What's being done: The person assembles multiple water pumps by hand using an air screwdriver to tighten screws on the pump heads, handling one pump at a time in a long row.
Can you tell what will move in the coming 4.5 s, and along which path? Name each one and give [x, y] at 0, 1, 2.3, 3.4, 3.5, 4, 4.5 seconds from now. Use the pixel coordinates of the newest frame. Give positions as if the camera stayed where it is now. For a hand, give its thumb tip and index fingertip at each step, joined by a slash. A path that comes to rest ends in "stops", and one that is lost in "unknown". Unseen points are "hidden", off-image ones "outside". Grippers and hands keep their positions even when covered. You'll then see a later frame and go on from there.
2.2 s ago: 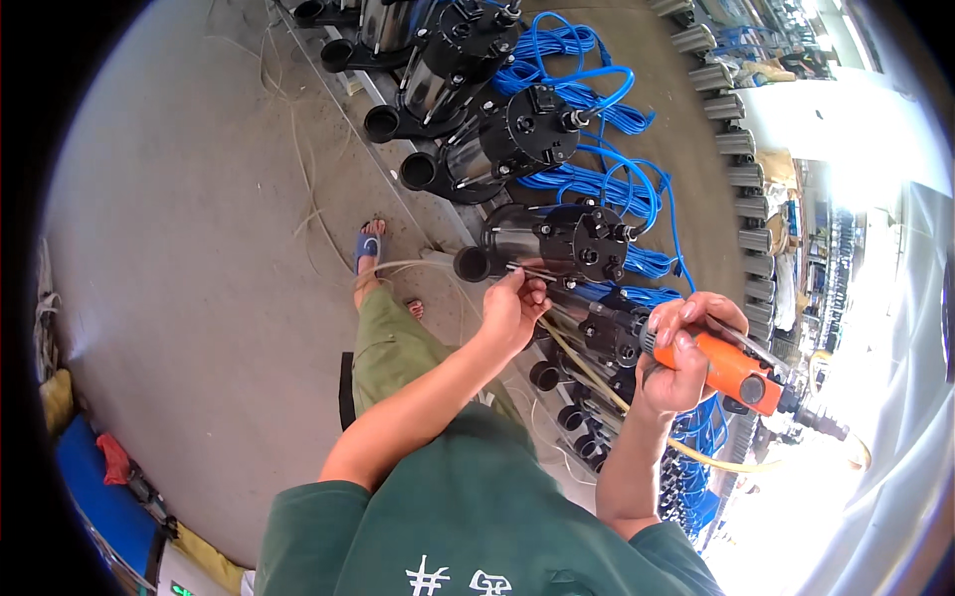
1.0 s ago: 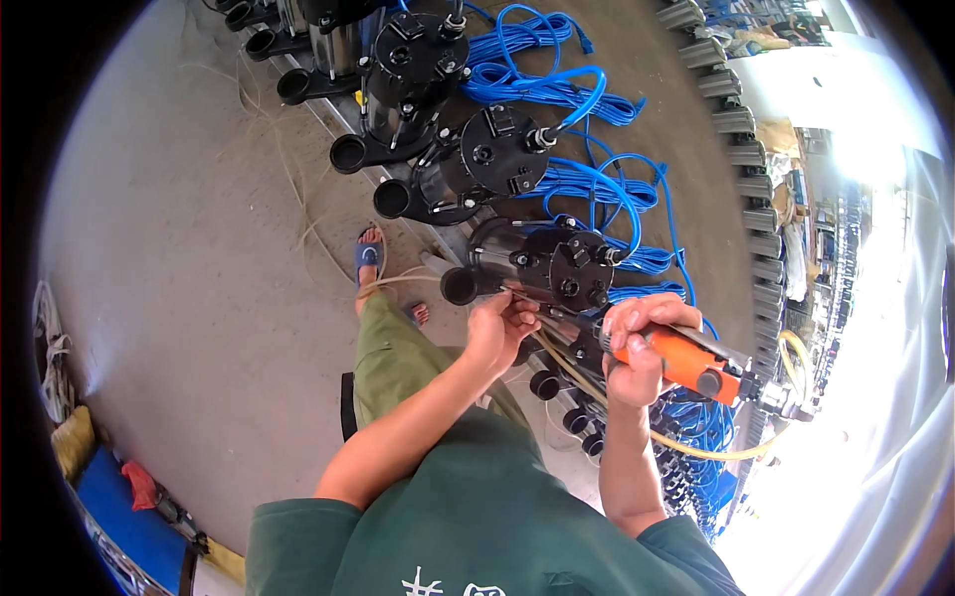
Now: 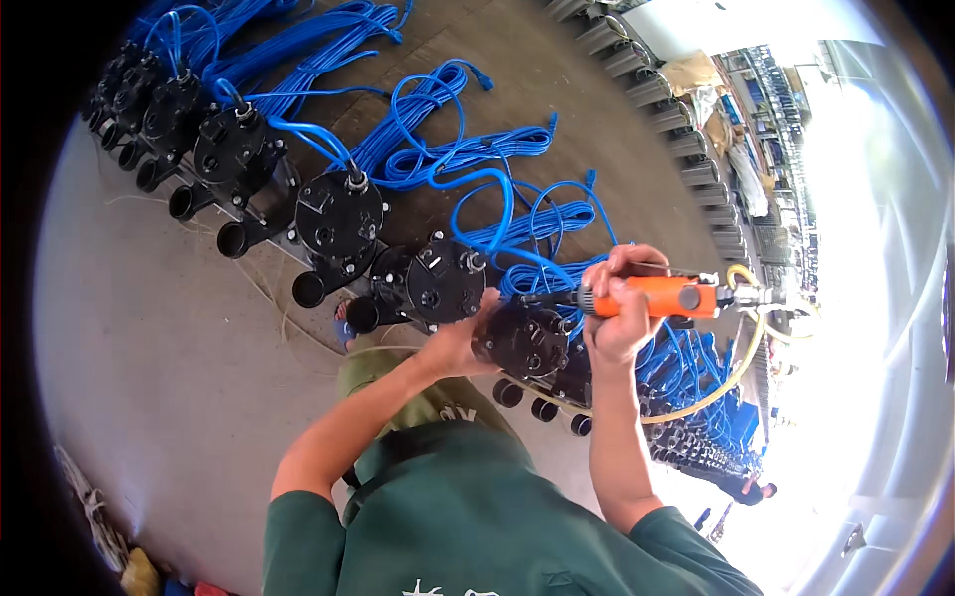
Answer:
orange air screwdriver with yellow hose: [657, 297] [757, 462] [643, 412] [727, 469] [731, 456] [691, 407] [707, 402]
left hand: [500, 370]/[496, 294] [504, 378]/[489, 361] [505, 375]/[506, 367] [560, 354]/[562, 354] [561, 357]/[562, 357] [552, 359]/[551, 358] [527, 346]/[523, 341]
right hand: [623, 284]/[639, 253] [730, 436]/[743, 401] [613, 418]/[618, 401] [697, 449]/[712, 439] [703, 436]/[717, 429] [662, 380]/[675, 375] [678, 381]/[693, 369]

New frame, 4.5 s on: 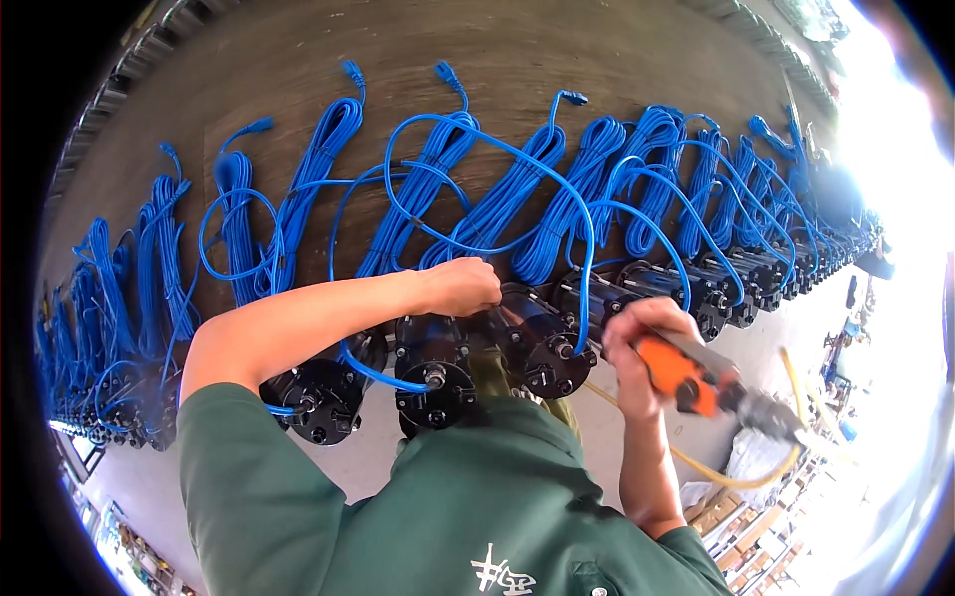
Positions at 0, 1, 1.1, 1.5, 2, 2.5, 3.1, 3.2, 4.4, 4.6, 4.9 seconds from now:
orange air screwdriver with yellow hose: [680, 371] [603, 408] [689, 458] [788, 468] [697, 416] [651, 395] [629, 420] [577, 406] [665, 318] [633, 320] [718, 358]
left hand: [485, 309]/[479, 305] [455, 254]/[438, 248] [440, 275]/[425, 278] [544, 362]/[550, 346] [537, 320]/[548, 319] [534, 321]/[545, 318] [545, 325]/[477, 319] [543, 326]/[476, 321] [540, 346]/[471, 336] [548, 369]/[500, 376] [554, 332]/[548, 319]
right hand: [620, 348]/[644, 318] [545, 390]/[543, 375] [615, 429]/[627, 417] [755, 449]/[787, 425] [662, 408]/[663, 387] [599, 390]/[604, 379] [570, 423]/[561, 416] [528, 412]/[516, 412] [617, 338]/[622, 323] [594, 347]/[594, 337] [659, 374]/[667, 356]

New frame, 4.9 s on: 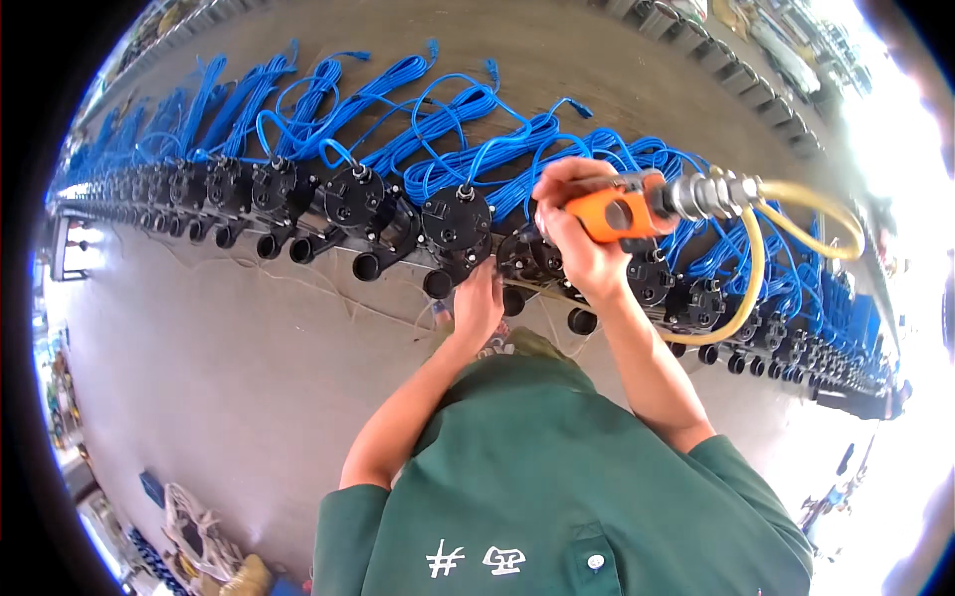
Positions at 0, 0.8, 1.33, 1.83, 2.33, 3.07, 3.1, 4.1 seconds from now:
orange air screwdriver with yellow hose: [616, 210] [567, 234] [735, 312] [713, 308] [668, 250] [690, 204] [677, 199] [731, 272]
left hand: [499, 279]/[497, 261] [504, 272]/[504, 266] [556, 133]/[545, 130] [543, 248]/[551, 255] [549, 255]/[551, 255] [517, 248]/[514, 243] [517, 248]/[514, 243] [508, 197]/[506, 183]
right hand: [546, 206]/[548, 173] [518, 244]/[516, 219] [685, 278]/[707, 260] [661, 283]/[684, 269] [628, 224]/[645, 215] [638, 190]/[665, 188] [623, 186]/[650, 182] [660, 253]/[693, 222]

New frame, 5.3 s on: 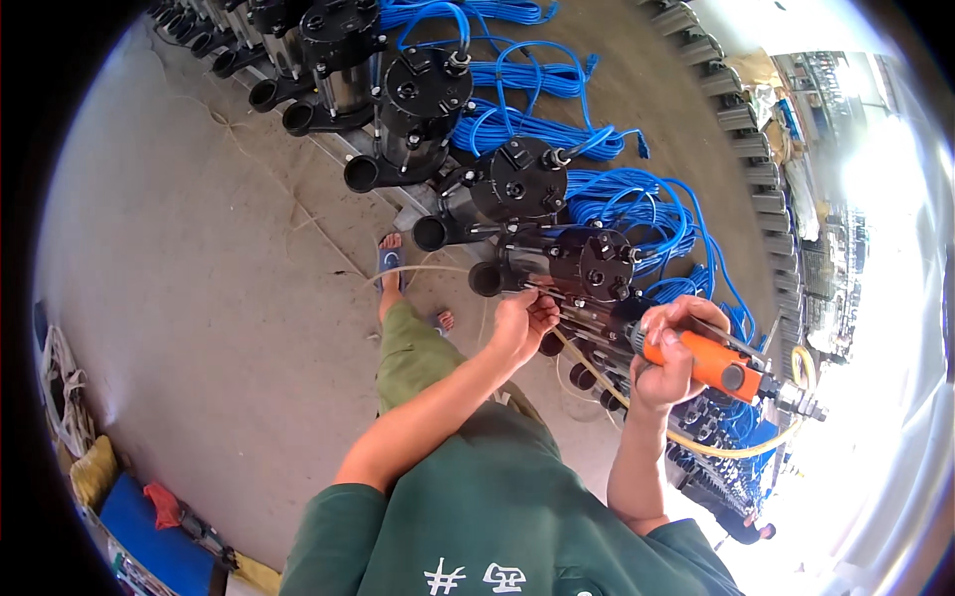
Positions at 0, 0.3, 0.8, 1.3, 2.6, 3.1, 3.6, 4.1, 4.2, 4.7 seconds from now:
orange air screwdriver with yellow hose: [704, 359] [682, 341] [696, 326] [696, 308] [687, 249] [730, 385] [723, 402] [694, 353] [687, 348] [734, 394]
left hand: [533, 289]/[543, 290] [530, 291]/[527, 294] [544, 293]/[532, 230] [544, 289]/[534, 230] [538, 287]/[527, 227] [525, 301]/[510, 267] [545, 311]/[545, 304] [546, 305]/[546, 299] [544, 306]/[545, 298] [594, 310]/[603, 300]
right hand: [669, 335]/[695, 302] [636, 314]/[659, 297] [638, 300]/[662, 269] [641, 288]/[659, 250] [632, 239]/[653, 206] [706, 355]/[727, 340] [699, 383]/[718, 367] [662, 345]/[677, 330] [654, 341]/[667, 328] [714, 374]/[732, 359]

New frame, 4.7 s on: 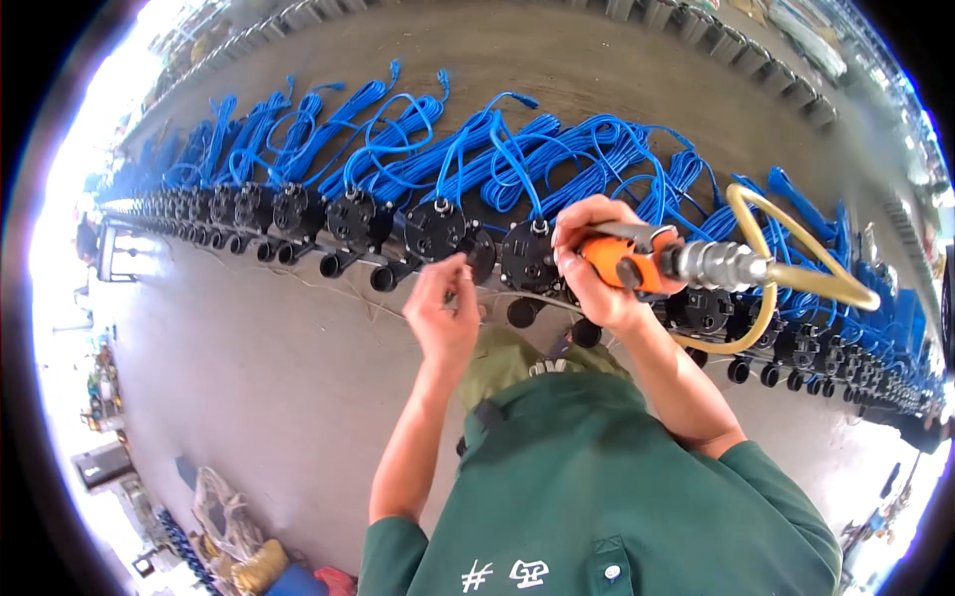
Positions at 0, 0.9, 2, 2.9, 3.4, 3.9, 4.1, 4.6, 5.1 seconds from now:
orange air screwdriver with yellow hose: [627, 261] [624, 268] [623, 250] [547, 221] [552, 216] [554, 204] [555, 200] [568, 205] [551, 195]
left hand: [463, 267]/[462, 255] [541, 256]/[547, 262] [483, 136]/[477, 141] [516, 262]/[511, 256] [515, 257]/[515, 256] [521, 256]/[528, 259] [520, 256]/[527, 260] [517, 257]/[521, 257] [488, 153]/[488, 149]
right hand: [561, 254]/[559, 223] [568, 248]/[595, 230] [586, 226]/[603, 210] [515, 207]/[523, 187] [517, 206]/[520, 178] [513, 197]/[517, 176] [512, 195]/[517, 178] [520, 202]/[523, 175] [501, 197]/[503, 167]

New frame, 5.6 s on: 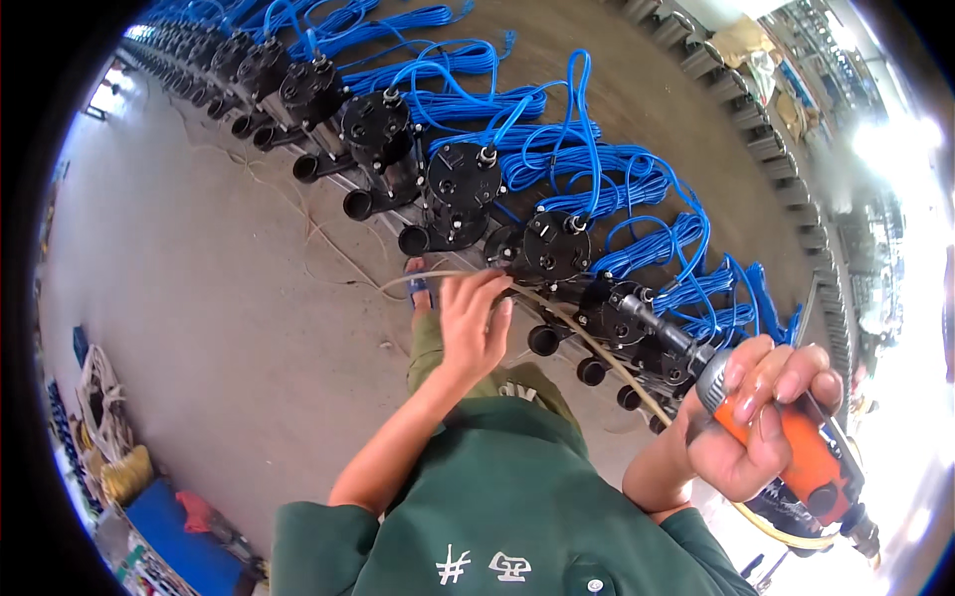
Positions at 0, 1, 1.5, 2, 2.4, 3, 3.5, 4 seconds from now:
orange air screwdriver with yellow hose: [786, 444] [676, 325] [656, 298] [638, 273] [638, 245] [675, 238] [672, 223] [636, 278]
left hand: [505, 297]/[504, 277] [533, 284]/[544, 273] [532, 286]/[539, 285] [542, 292]/[495, 242] [539, 290]/[502, 238] [529, 282]/[496, 254] [530, 283]/[495, 234] [538, 287]/[499, 233]
right hand: [763, 413]/[828, 359] [638, 306]/[652, 257] [610, 281]/[628, 250] [569, 262]/[581, 220] [579, 235]/[590, 197] [624, 220]/[634, 206] [626, 215]/[636, 191] [578, 271]/[592, 243]

